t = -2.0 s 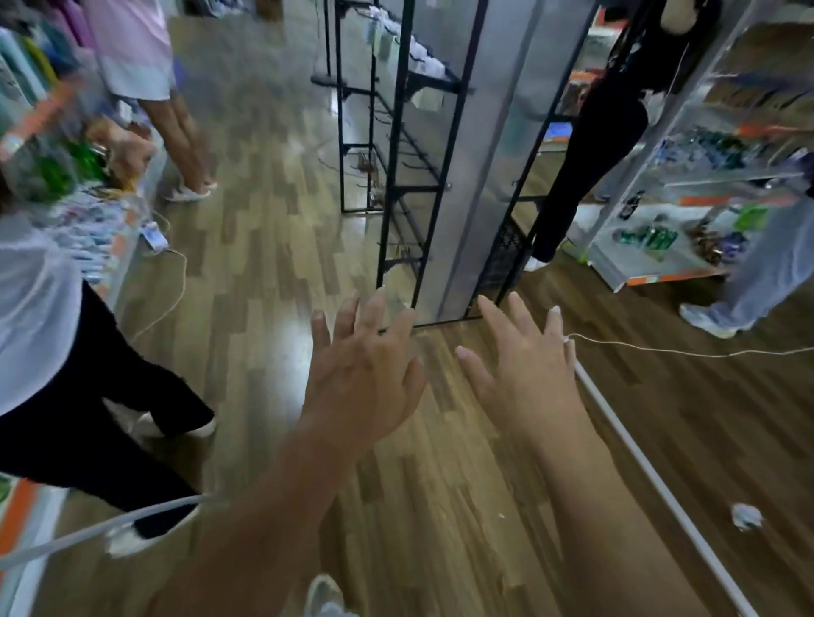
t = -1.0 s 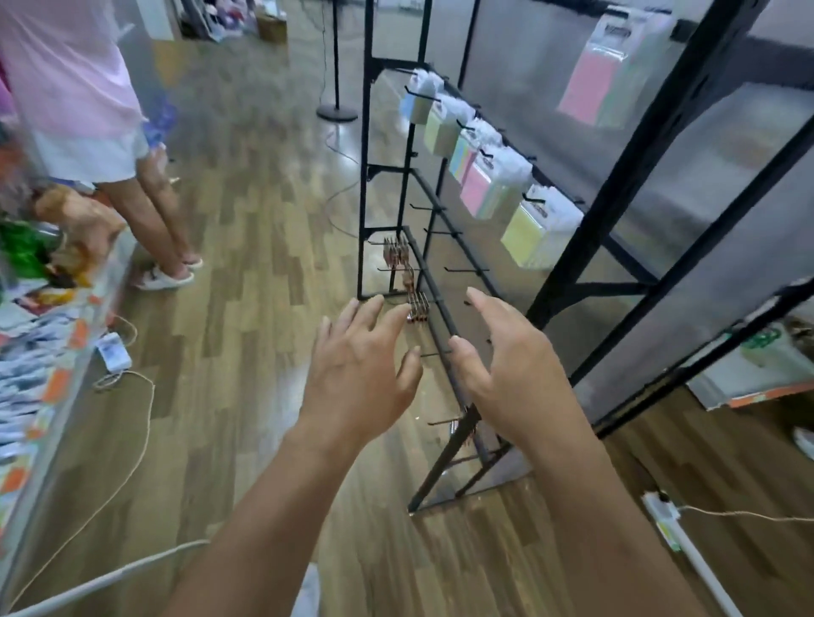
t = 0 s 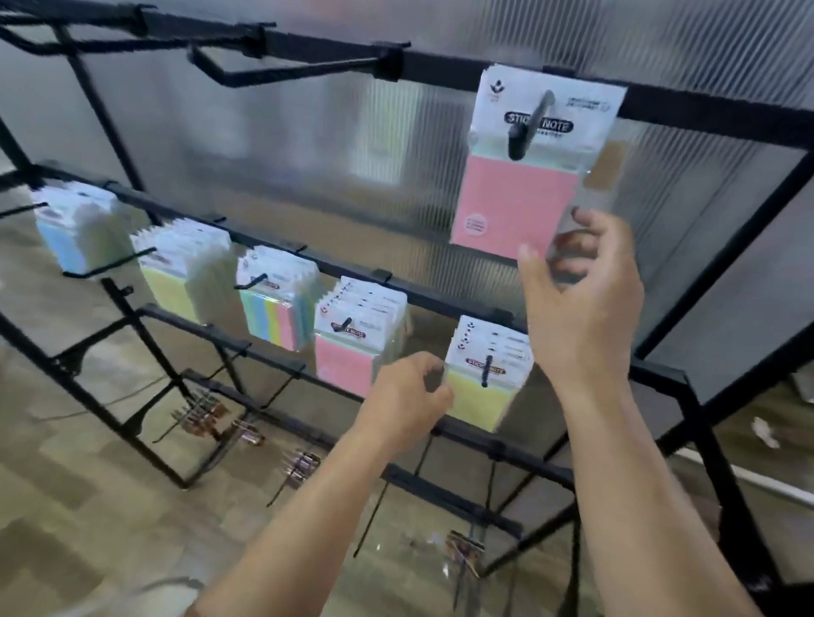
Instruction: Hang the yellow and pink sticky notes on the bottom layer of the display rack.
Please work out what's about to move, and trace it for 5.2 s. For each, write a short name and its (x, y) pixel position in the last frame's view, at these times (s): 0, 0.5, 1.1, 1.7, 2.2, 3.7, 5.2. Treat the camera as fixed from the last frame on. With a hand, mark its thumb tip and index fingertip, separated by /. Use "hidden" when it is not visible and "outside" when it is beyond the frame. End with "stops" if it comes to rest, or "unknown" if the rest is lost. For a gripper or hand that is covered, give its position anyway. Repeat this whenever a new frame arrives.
pink sticky note pack: (524, 172) (509, 168) (493, 225) (463, 352) outside hidden hidden
yellow sticky note pack: (483, 384) (488, 412) (471, 433) (433, 438) (529, 566) hidden hidden
left hand: (451, 384)/(444, 364) (471, 406)/(459, 402) (444, 417)/(439, 434) (404, 403)/(420, 412) (502, 540)/(507, 553) unknown
right hand: (525, 242)/(565, 210) (512, 211)/(529, 210) (507, 240)/(499, 211) (484, 390)/(469, 351) outside unknown

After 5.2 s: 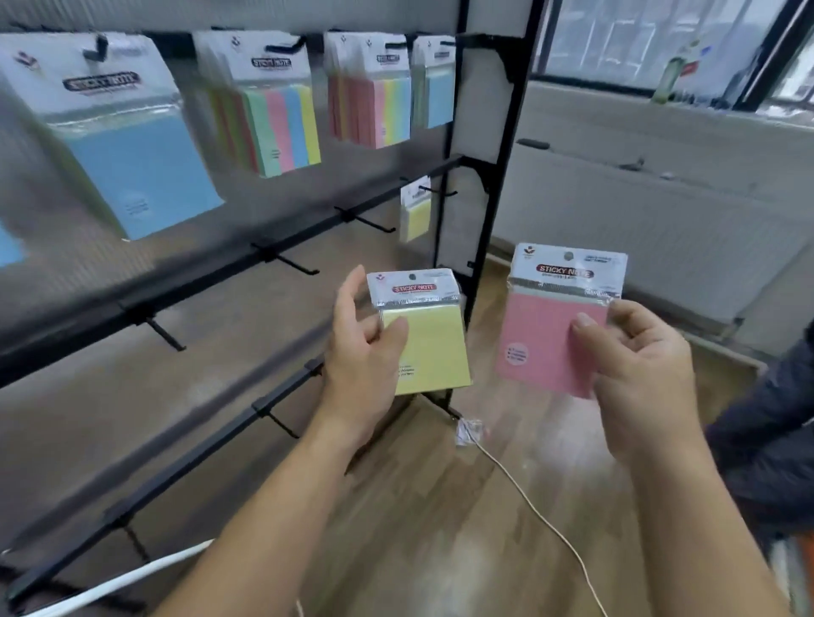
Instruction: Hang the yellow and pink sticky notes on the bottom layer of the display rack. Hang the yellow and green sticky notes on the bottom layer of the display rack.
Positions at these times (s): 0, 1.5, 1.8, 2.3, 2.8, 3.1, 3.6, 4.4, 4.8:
pink sticky note pack: (557, 322) (481, 85) (464, 91) (448, 80) (448, 80) (448, 80) (448, 80) hidden hidden
yellow sticky note pack: (424, 332) (464, 179) (468, 179) (476, 185) (478, 210) (474, 209) (439, 191) (465, 200) hidden
left hand: (405, 317)/(367, 265) (440, 188)/(448, 165) (442, 190)/(449, 167) (450, 194)/(455, 171) (461, 215)/(464, 193) (456, 216)/(456, 190) (436, 202)/(416, 183) (395, 322)/(342, 325) (297, 584)/outside
right hand: (577, 319)/(577, 307) (489, 83)/(487, 41) (473, 87)/(465, 49) (455, 100)/(459, 69) (455, 197)/(463, 198) (452, 192)/(461, 197) (429, 183)/(425, 187) (389, 288)/(341, 276) (286, 525)/(201, 527)

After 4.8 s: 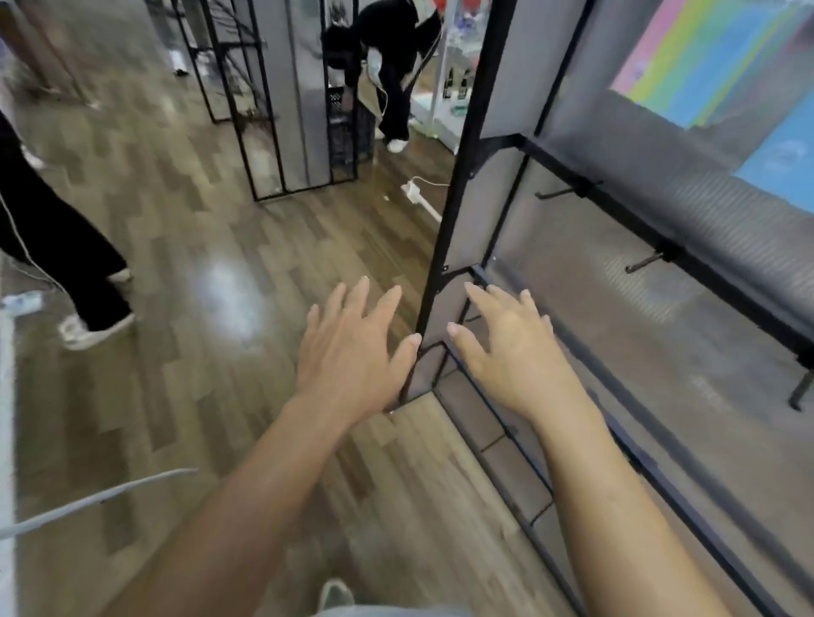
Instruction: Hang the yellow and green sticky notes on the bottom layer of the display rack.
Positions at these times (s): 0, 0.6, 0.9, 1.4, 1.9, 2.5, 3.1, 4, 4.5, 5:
left hand: (415, 326)/(394, 275) (288, 162)/(269, 149) (247, 103)/(227, 93) (172, 23)/(164, 11) outside outside outside outside outside outside
right hand: (452, 321)/(466, 276) (327, 168)/(338, 150) (279, 106)/(288, 91) (203, 28)/(217, 19) outside outside outside outside outside outside

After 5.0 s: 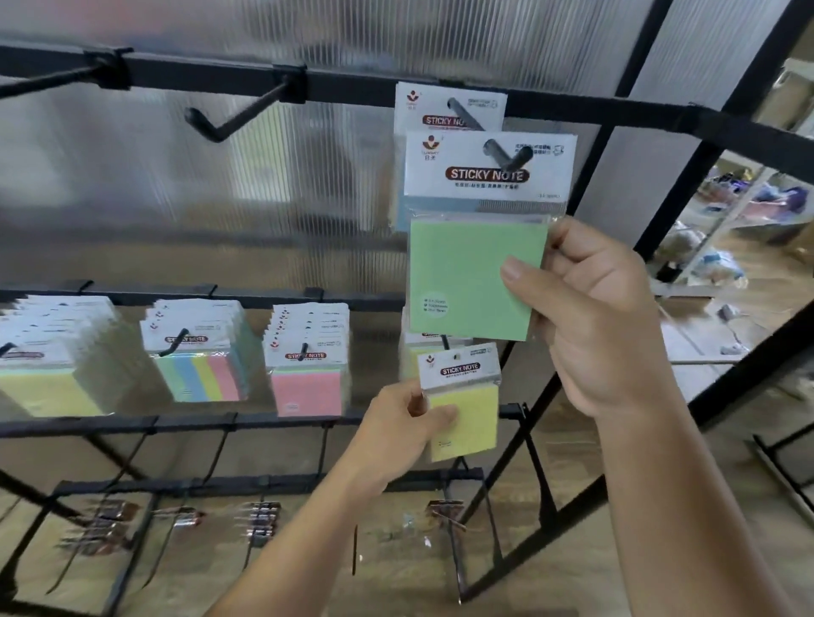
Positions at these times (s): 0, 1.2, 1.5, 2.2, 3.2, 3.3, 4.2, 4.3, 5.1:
green sticky note pack: (480, 242) outside outside outside outside outside outside outside outside
yellow sticky note pack: (460, 403) (607, 523) (771, 576) outside outside outside outside outside outside
left hand: (453, 405)/(461, 395) (590, 504)/(613, 506) (755, 551)/(773, 557) outside outside outside outside outside outside
right hand: (503, 264)/(497, 231) outside outside outside outside outside outside outside outside

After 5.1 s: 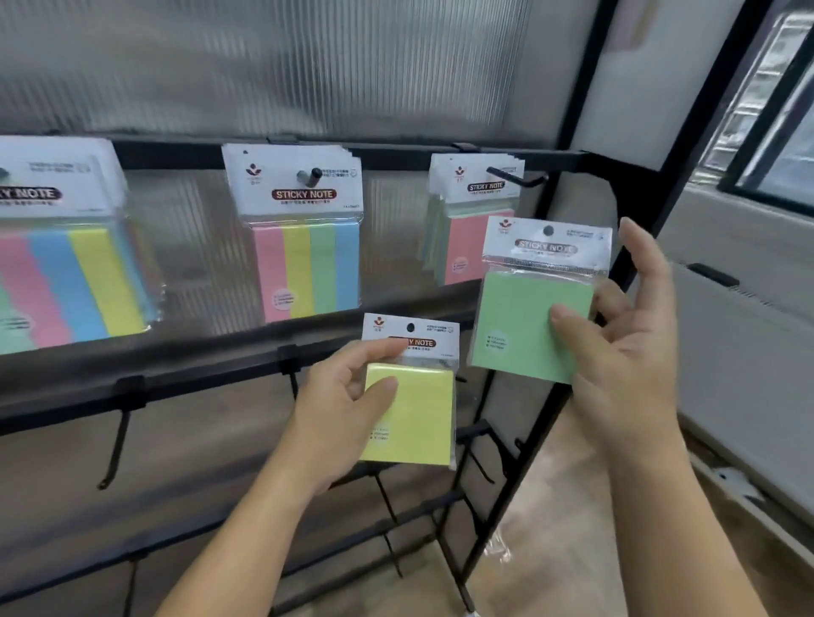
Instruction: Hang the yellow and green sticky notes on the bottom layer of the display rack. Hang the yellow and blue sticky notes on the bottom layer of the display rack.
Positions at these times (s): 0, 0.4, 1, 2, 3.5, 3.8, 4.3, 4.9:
green sticky note pack: (537, 303) (538, 232) (530, 246) (481, 232) (481, 232) hidden hidden hidden
yellow sticky note pack: (410, 393) (464, 369) (481, 385) (500, 432) (474, 351) hidden hidden hidden
left hand: (392, 379)/(409, 348) (429, 364)/(446, 328) (436, 383)/(454, 348) (468, 431)/(469, 395) (335, 444)/(307, 403) outside unknown
right hand: (558, 306)/(616, 227) (552, 237)/(564, 177) (544, 244)/(550, 181) (471, 382)/(475, 387) (362, 375)/(338, 352) outside/(18, 601) unknown

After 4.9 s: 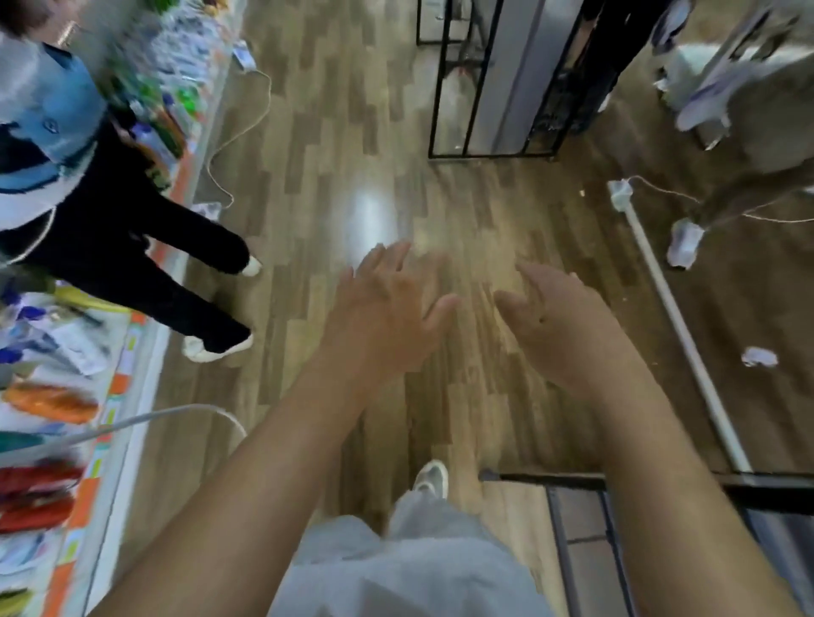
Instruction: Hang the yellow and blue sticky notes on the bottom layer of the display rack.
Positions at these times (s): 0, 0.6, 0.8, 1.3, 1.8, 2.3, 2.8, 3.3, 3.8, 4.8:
left hand: (452, 291)/(436, 249) outside outside outside outside outside outside outside outside outside
right hand: (500, 288)/(509, 265) outside outside outside outside outside outside outside outside outside

